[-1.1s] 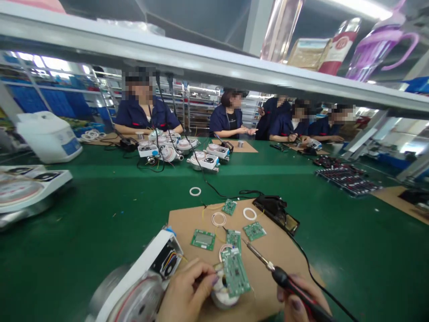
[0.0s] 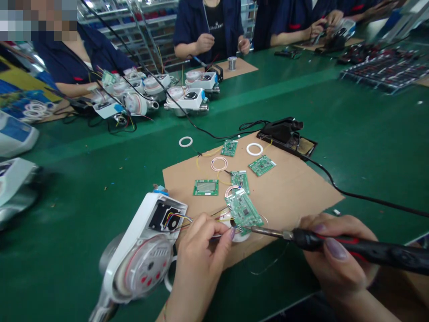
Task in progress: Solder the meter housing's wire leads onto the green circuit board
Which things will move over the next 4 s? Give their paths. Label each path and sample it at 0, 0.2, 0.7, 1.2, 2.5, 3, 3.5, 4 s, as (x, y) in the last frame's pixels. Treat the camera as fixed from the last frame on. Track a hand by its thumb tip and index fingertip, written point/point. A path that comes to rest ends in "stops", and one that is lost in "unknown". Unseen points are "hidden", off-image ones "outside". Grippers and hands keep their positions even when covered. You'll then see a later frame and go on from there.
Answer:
left hand: (227, 229)/(229, 240) (227, 228)/(229, 239) (228, 228)/(228, 240) (227, 228)/(229, 240) (224, 237)/(230, 232) (231, 238)/(232, 249) stops

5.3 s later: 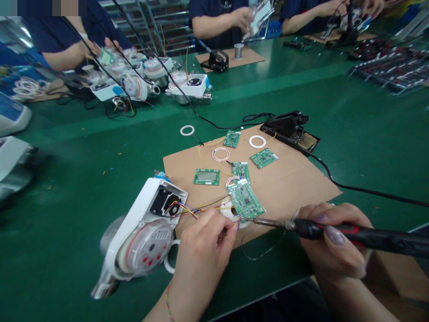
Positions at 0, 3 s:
black and red soldering iron: (320, 231) (405, 100)
green circuit board: (245, 199) (201, 179)
right hand: (326, 229)/(323, 226) (205, 218)/(171, 156)

